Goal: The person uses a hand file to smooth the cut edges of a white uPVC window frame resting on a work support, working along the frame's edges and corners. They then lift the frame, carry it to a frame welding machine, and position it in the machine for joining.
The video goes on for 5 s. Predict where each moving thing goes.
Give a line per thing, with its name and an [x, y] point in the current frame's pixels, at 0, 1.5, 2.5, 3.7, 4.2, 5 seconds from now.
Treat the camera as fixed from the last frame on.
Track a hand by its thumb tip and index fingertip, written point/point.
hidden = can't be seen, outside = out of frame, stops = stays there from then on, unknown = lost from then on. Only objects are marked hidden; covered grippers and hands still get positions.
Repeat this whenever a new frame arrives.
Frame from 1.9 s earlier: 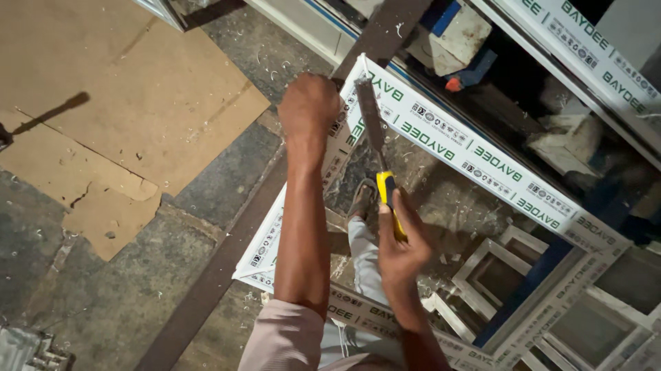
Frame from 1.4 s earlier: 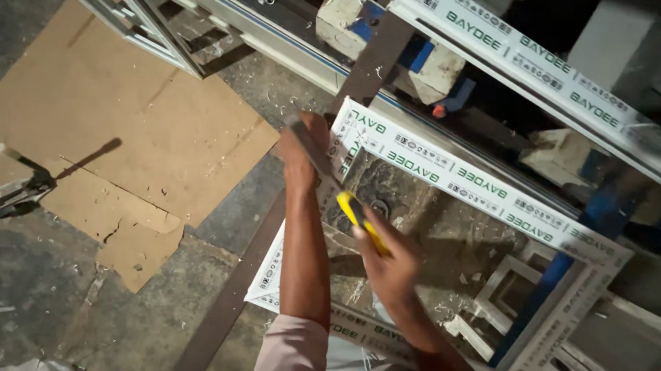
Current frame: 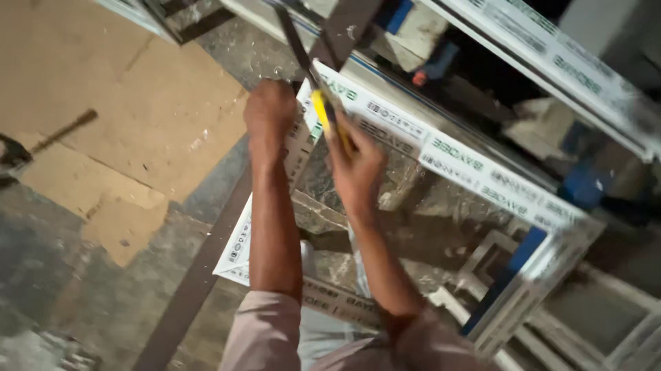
yellow and black handled chisel-like file: [316, 88] [423, 286] [330, 215] [348, 211] [337, 223] [365, 202]
white uPVC window frame with BAYDEE tape: [398, 232] [390, 223] [407, 204] [406, 205] [395, 202] [407, 204]
left hand: [289, 90]/[286, 100] [330, 240]/[324, 224] [355, 68]/[319, 56] [358, 65]/[322, 64] [355, 71]/[319, 61] [335, 65]/[316, 62]
right hand: [332, 140]/[336, 120] [438, 326]/[425, 311] [363, 212]/[357, 202] [379, 206]/[374, 195] [368, 232]/[365, 220] [398, 199]/[384, 182]

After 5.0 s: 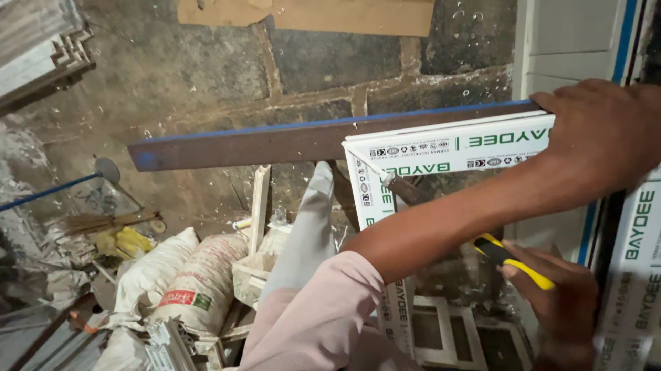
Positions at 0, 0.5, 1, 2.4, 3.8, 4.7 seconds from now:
yellow and black handled chisel-like file: [473, 237] [468, 232] [439, 233] [449, 203] [461, 209] [457, 220]
white uPVC window frame with BAYDEE tape: [511, 283] [510, 278] [514, 279] [506, 272] [515, 264] [513, 282]
left hand: [640, 124]/[623, 96] [629, 128]/[609, 100] [646, 138]/[635, 89] outside/[633, 85] outside/[648, 86] outside/[638, 89]
right hand: [507, 270]/[512, 245] [494, 261]/[500, 248] [455, 259]/[463, 244] [478, 230]/[478, 214] [486, 238]/[499, 219] [486, 258]/[495, 240]

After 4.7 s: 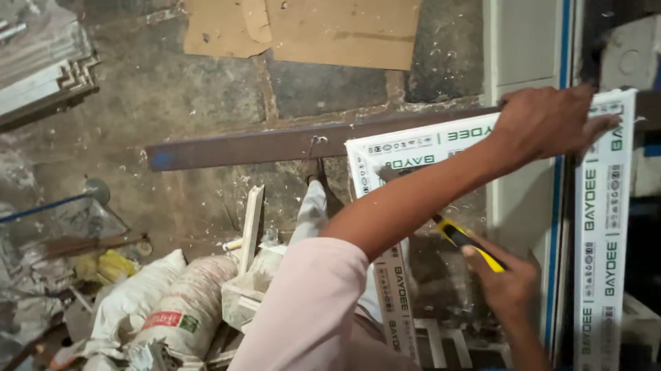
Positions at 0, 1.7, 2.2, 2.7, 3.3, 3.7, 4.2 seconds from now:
yellow and black handled chisel-like file: [439, 220] [641, 208] outside outside [384, 327] [410, 350] [456, 278]
white uPVC window frame with BAYDEE tape: [491, 273] [475, 267] outside [487, 354] [460, 269] [450, 257] [446, 253]
left hand: [615, 119]/[574, 105] [407, 273]/[409, 254] [384, 280]/[400, 232] outside [579, 326]/[560, 289] [562, 296]/[540, 268] [560, 89]/[575, 63]
right hand: [466, 252]/[473, 237] [584, 213]/[587, 224] outside outside [374, 304]/[365, 298] [396, 337]/[392, 329] [439, 292]/[448, 284]

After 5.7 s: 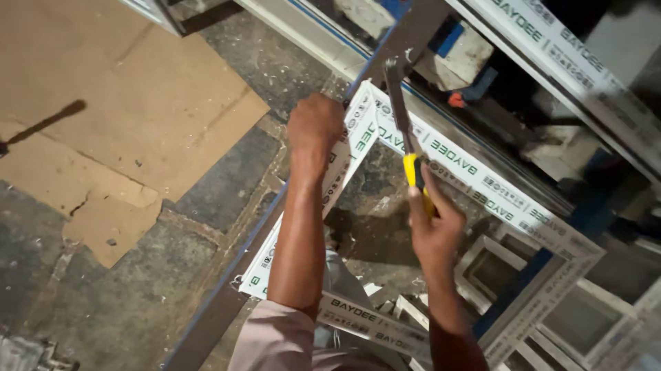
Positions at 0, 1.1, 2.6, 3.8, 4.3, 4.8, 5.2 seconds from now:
yellow and black handled chisel-like file: [409, 147] [404, 208] [387, 139] [392, 196] [392, 162] [463, 203] [416, 203]
white uPVC window frame with BAYDEE tape: [413, 253] [414, 249] [416, 251] [416, 241] [417, 248] [423, 263] [423, 263]
left hand: [330, 105]/[327, 113] [330, 96]/[329, 101] [334, 98]/[327, 104] [321, 84]/[318, 87] [333, 88]/[325, 94] [340, 81]/[338, 98] [384, 181]/[373, 165]
right hand: [411, 190]/[426, 165] [408, 244]/[416, 226] [388, 180]/[400, 157] [395, 216]/[406, 199] [396, 193]/[407, 173] [460, 241]/[464, 238] [440, 233]/[437, 211]

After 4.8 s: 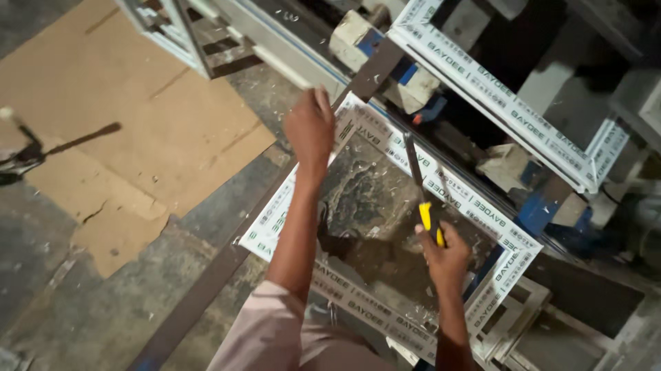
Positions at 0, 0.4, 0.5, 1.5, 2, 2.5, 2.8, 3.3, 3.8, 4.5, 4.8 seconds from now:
yellow and black handled chisel-like file: [423, 198] [388, 200] [366, 221] [360, 222] [354, 222] [343, 234] [337, 234] [341, 231] [325, 253] [362, 222] [348, 217]
white uPVC window frame with BAYDEE tape: [387, 232] [387, 232] [384, 224] [384, 217] [384, 217] [387, 218] [382, 219] [388, 215] [398, 214] stops
left hand: [326, 90]/[325, 104] [357, 168]/[349, 155] [364, 122]/[350, 92] [364, 107]/[354, 107] [362, 107]/[353, 108] [369, 98]/[345, 90] [373, 99]/[345, 84] [366, 99]/[359, 102] [369, 92]/[359, 94] [377, 93]/[372, 98] [378, 92]/[372, 95]
right hand: [421, 228]/[426, 228] [407, 224]/[405, 208] [391, 230]/[390, 214] [387, 223]/[379, 210] [377, 226]/[371, 214] [371, 236]/[370, 227] [365, 238]/[363, 228] [370, 233]/[368, 222] [355, 254]/[355, 248] [387, 226]/[385, 214] [371, 219]/[371, 209]

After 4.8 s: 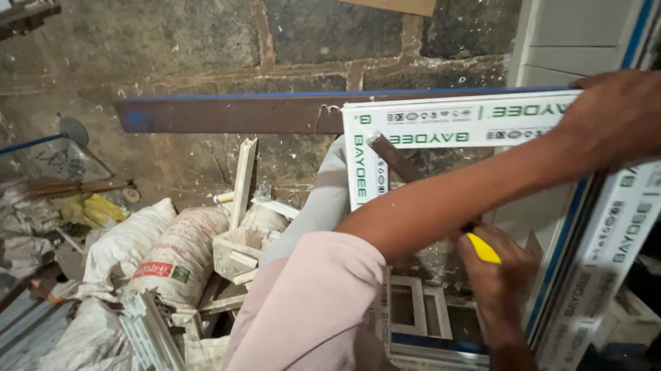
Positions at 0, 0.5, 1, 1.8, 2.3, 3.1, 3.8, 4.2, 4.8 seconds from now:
yellow and black handled chisel-like file: [442, 206] [426, 188] [438, 204] [440, 212] [444, 209] [384, 153] [451, 207] [450, 193] [422, 173]
white uPVC window frame with BAYDEE tape: [480, 247] [481, 242] [482, 242] [492, 241] [489, 244] [489, 246] [500, 249] [496, 251] [481, 241]
left hand: [654, 127]/[642, 122] outside outside outside/[644, 117] [648, 122]/[636, 117] [654, 133]/[637, 129] outside/[654, 111] outside outside/[651, 76]
right hand: [460, 235]/[473, 229] [451, 220]/[460, 212] [459, 226]/[470, 216] [457, 242]/[475, 231] [461, 241]/[478, 229] [425, 200]/[435, 199] [473, 237]/[489, 220] [480, 219]/[487, 211] [443, 209]/[461, 198]

